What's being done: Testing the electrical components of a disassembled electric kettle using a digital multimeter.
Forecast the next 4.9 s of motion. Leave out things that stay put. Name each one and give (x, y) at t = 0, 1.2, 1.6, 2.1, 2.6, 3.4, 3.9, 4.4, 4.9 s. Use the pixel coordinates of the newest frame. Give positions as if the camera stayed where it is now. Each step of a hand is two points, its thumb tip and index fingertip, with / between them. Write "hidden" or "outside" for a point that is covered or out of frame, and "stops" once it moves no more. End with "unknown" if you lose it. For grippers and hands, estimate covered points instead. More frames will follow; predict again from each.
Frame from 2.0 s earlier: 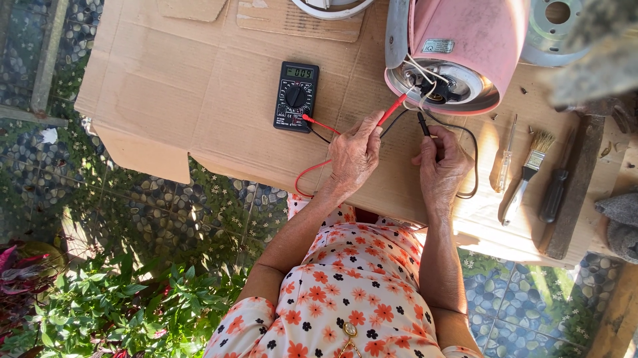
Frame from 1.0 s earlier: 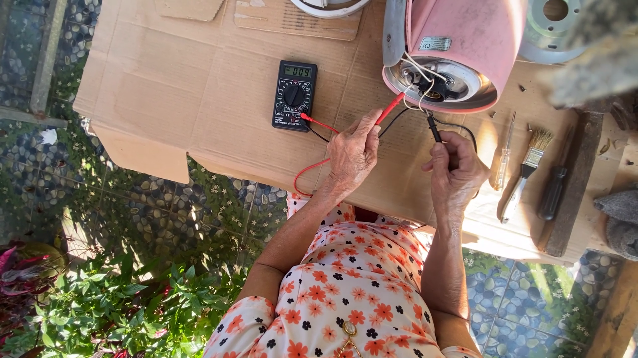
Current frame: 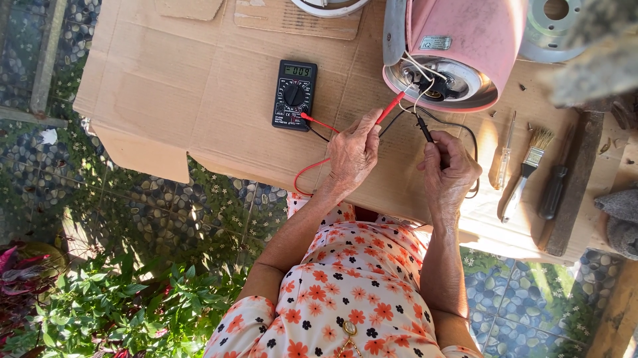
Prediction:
red multimeter probe: (390, 108) (406, 106) stops
black multimeter probe: (427, 133) (449, 110) (445, 107) (450, 112) (454, 107) (450, 106) stops
left hand: (375, 128)/(384, 112) (388, 128)/(399, 114) stops
right hand: (433, 143)/(432, 136) (454, 122)/(454, 115) (449, 119)/(449, 111) (455, 123)/(455, 117) (459, 119)/(459, 111) (453, 119)/(453, 112) stops

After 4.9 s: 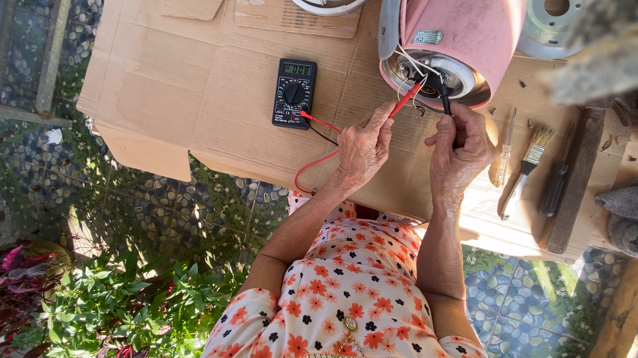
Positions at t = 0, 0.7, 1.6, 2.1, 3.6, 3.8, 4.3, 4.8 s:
red multimeter probe: (405, 100) (405, 101) (385, 101) stops
black multimeter probe: (446, 102) (447, 102) (446, 108) (439, 104) (445, 124) (447, 124) (453, 123) (450, 103)
left hand: (386, 123)/(397, 107) (387, 124)/(397, 107) (370, 122)/(381, 108) (370, 123)/(380, 109) (366, 123)/(374, 110) (367, 122)/(374, 109) stops
right hand: (447, 115)/(449, 108) (450, 114)/(449, 106) (452, 120)/(451, 112) (444, 114)/(443, 106) (452, 133)/(451, 126) (453, 134)/(453, 126) (460, 134)/(461, 127) (457, 114)/(456, 106)

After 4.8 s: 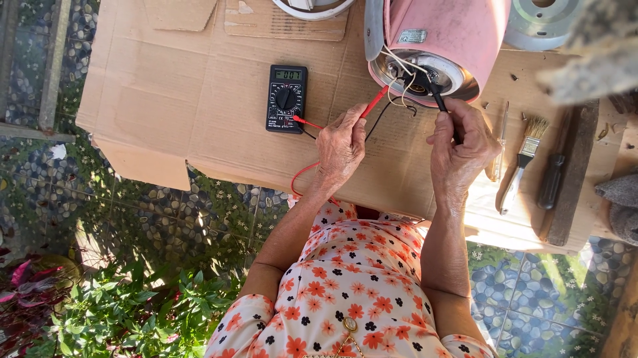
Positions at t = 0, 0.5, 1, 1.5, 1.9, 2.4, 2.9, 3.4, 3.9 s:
red multimeter probe: (375, 102) (374, 102) (375, 102) (375, 102) (375, 102) (375, 102) (375, 101) (402, 135) (424, 127)
black multimeter probe: (439, 100) (439, 99) (438, 99) (436, 99) (435, 99) (435, 100) (434, 100) (396, 144) (436, 123)
left hand: (361, 121)/(369, 106) (360, 120)/(369, 106) (361, 120)/(369, 106) (361, 122)/(369, 107) (361, 123)/(370, 108) (361, 123)/(369, 108) (361, 123)/(369, 108) (382, 153)/(384, 142) (386, 198)/(384, 204)
right hand: (447, 111)/(445, 103) (447, 109)/(447, 101) (445, 109)/(444, 101) (443, 110)/(442, 102) (441, 111)/(442, 102) (439, 111)/(439, 103) (439, 112)/(440, 103) (379, 139)/(383, 132) (421, 129)/(406, 134)

